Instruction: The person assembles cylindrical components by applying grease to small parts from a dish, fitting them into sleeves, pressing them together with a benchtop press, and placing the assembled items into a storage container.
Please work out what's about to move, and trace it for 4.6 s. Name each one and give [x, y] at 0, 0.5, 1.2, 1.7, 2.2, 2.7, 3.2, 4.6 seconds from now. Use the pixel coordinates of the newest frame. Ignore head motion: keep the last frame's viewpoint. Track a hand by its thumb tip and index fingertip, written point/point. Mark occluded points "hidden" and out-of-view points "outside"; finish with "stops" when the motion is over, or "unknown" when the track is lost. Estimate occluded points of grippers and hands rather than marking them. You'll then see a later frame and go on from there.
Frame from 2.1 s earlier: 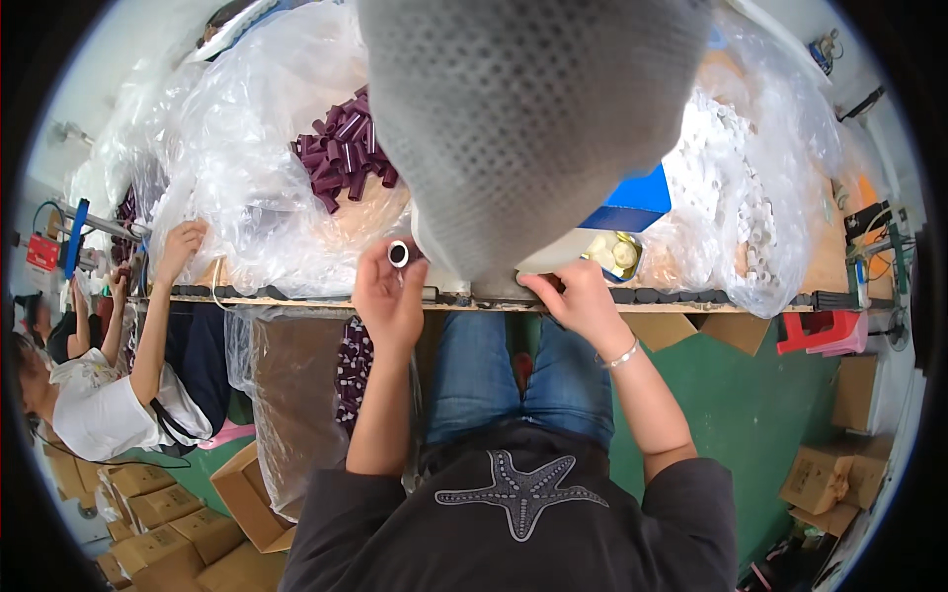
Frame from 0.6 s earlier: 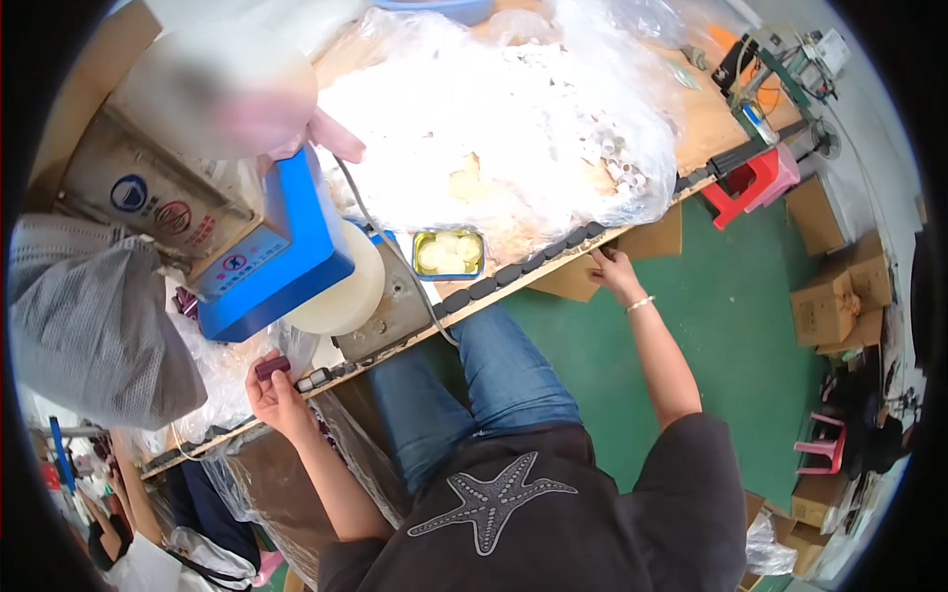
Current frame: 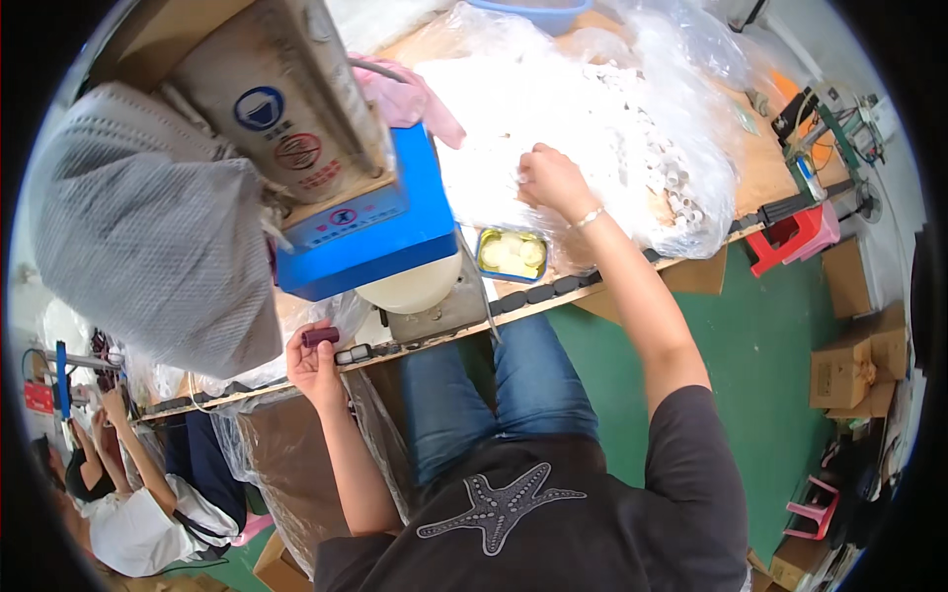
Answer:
purple cylindrical sleeve: [320, 336] [322, 336] [380, 328] [422, 318] [427, 317] [411, 325] [410, 325] [423, 323]
small white plastic insert: [523, 178] [502, 254] [436, 309] hidden hidden hidden hidden hidden
left hand: [325, 342]/[307, 325] [326, 341]/[309, 325] [385, 335]/[369, 309] [443, 313]/[423, 304] [445, 313]/[429, 299] [433, 315]/[416, 303] [430, 315]/[413, 304] [440, 314]/[425, 296]
right hand: [531, 178]/[524, 168] [501, 266]/[493, 246] [441, 319]/[443, 308] [491, 331]/[484, 310] [500, 339]/[493, 321] [689, 181]/[689, 174] [648, 189]/[651, 183] [438, 319]/[438, 294]

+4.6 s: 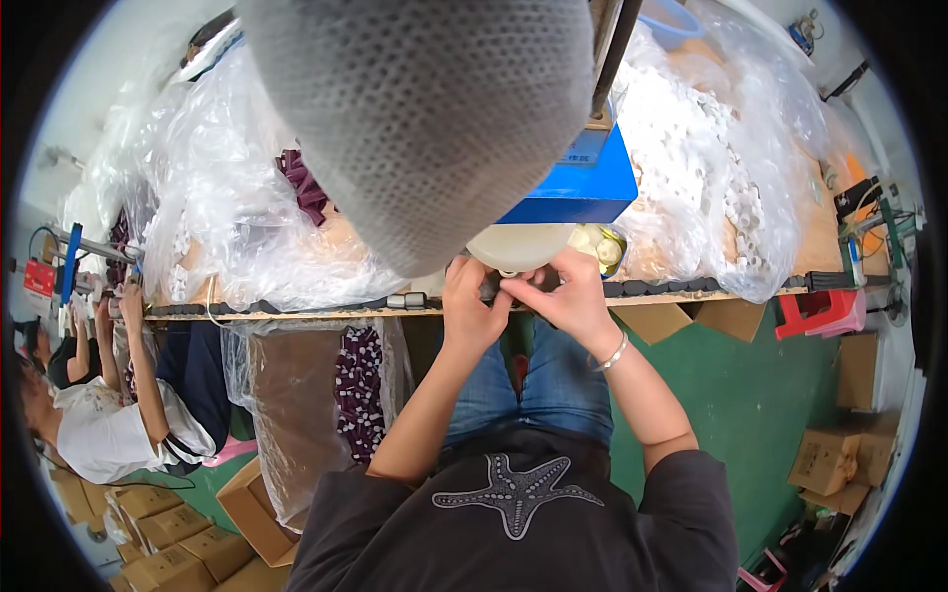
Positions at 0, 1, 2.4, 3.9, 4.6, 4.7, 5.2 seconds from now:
purple cylindrical sleeve: [490, 287] [428, 328] hidden hidden hidden hidden hidden
purple cylindrical sleeve: hidden hidden [497, 281] [492, 284] [479, 281] stops
small white plastic insert: [508, 277] [446, 307] hidden hidden hidden hidden hidden
small white plastic insert: hidden hidden hidden hidden hidden [738, 242] [676, 235]
left hand: [509, 283]/[501, 260] [443, 330]/[434, 312] [507, 286]/[504, 256] [509, 287]/[503, 268] [496, 285]/[494, 263] stops
right hand: [511, 286]/[518, 261] [624, 183]/[627, 178] [557, 313]/[559, 294] [570, 338]/[570, 323] [753, 240]/[753, 235] [744, 246]/[744, 240] [675, 241]/[679, 229]

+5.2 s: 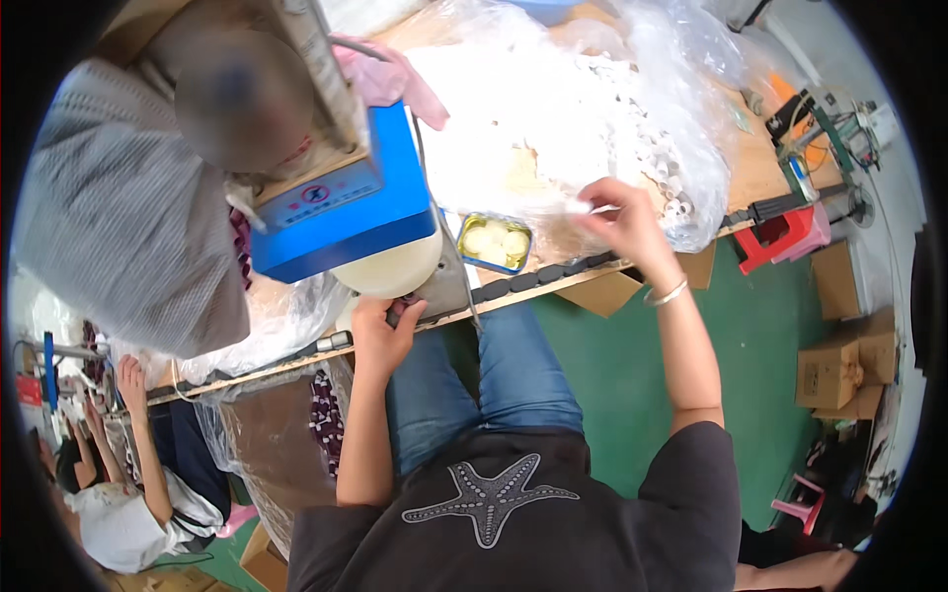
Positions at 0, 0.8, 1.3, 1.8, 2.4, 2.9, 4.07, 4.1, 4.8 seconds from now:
purple cylindrical sleeve: [398, 309] [410, 304] [407, 309] [381, 324] [349, 342] hidden hidden hidden hidden
purple cylindrical sleeve: hidden hidden hidden hidden hidden hidden [387, 312] [386, 311] [411, 302]
small white plastic insert: [584, 207] [415, 294] [417, 294] [390, 307] [356, 323] hidden hidden hidden hidden
left hand: [415, 304]/[409, 288] [425, 303]/[417, 291] [423, 307]/[415, 285] [416, 319]/[388, 290] [367, 339]/[354, 323] [281, 361]/[276, 359] [392, 320]/[381, 293] [393, 319]/[381, 292] [422, 308]/[414, 287]
right hand: [585, 214]/[586, 200] [428, 284]/[420, 262] [426, 309]/[426, 281] [560, 283]/[560, 263] [537, 158]/[539, 156] [524, 169]/[543, 162] [469, 300]/[464, 270] [473, 303]/[467, 276] [492, 336]/[483, 320]

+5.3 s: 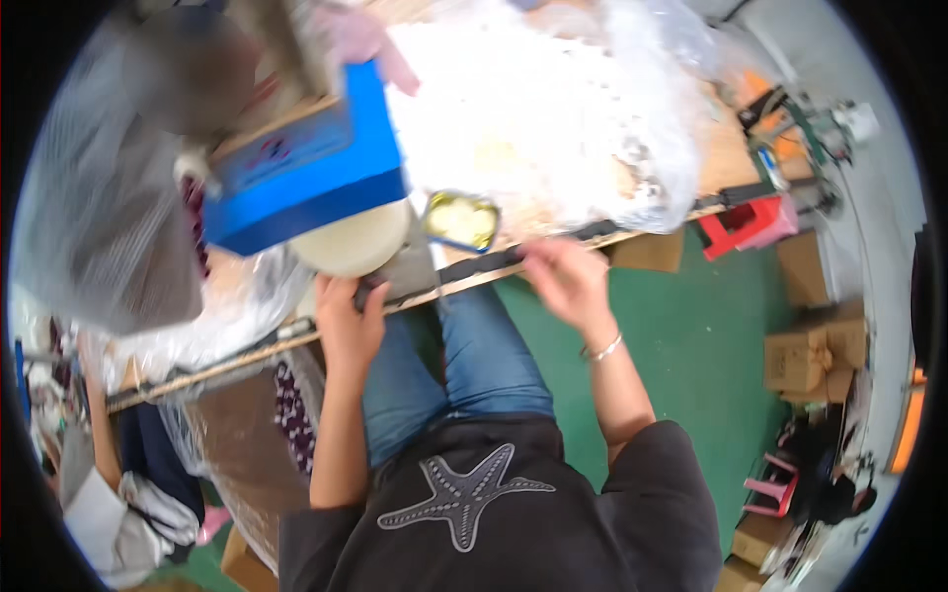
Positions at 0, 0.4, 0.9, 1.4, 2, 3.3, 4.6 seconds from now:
purple cylindrical sleeve: [366, 290] [366, 294] [369, 295] [376, 285] [379, 289] [264, 433] hidden
small white plastic insert: hidden [652, 163] [488, 213] [465, 203] [384, 274] [271, 424] hidden
left hand: [381, 286]/[374, 264] [381, 291]/[363, 263] [386, 288]/[376, 269] [391, 287]/[377, 267] [390, 290]/[375, 262] [274, 425]/[264, 419] [361, 290]/[335, 261]
right hand: [537, 261]/[536, 248] [652, 167]/[655, 159] [503, 219]/[504, 211] [471, 209]/[467, 207] [393, 292]/[389, 264] [571, 134]/[564, 123] [436, 286]/[436, 257]

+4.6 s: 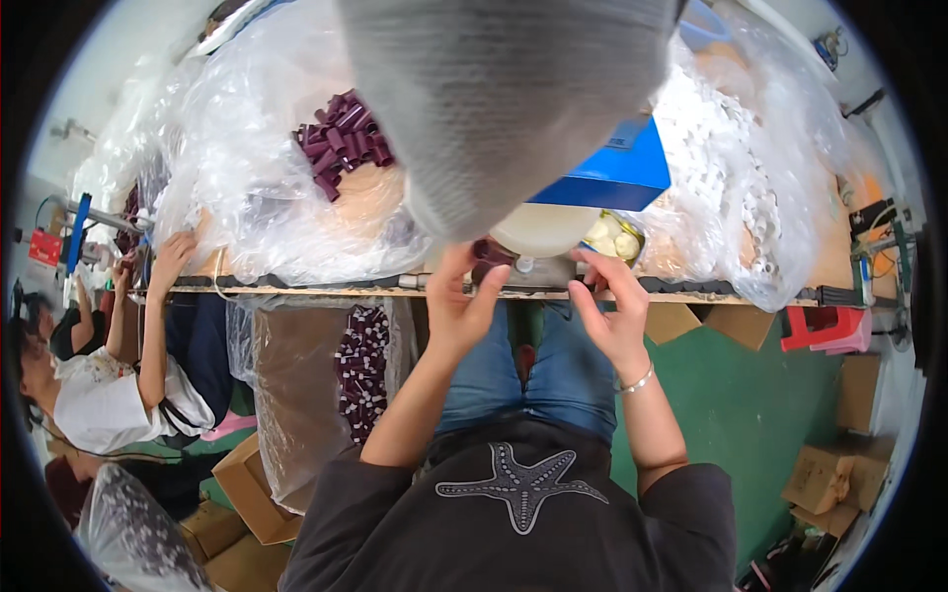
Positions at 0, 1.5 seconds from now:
purple cylindrical sleeve: [492, 255] [510, 270]
left hand: [500, 268]/[485, 233] [529, 271]/[520, 253]
right hand: [569, 287]/[579, 262] [710, 226]/[716, 215]

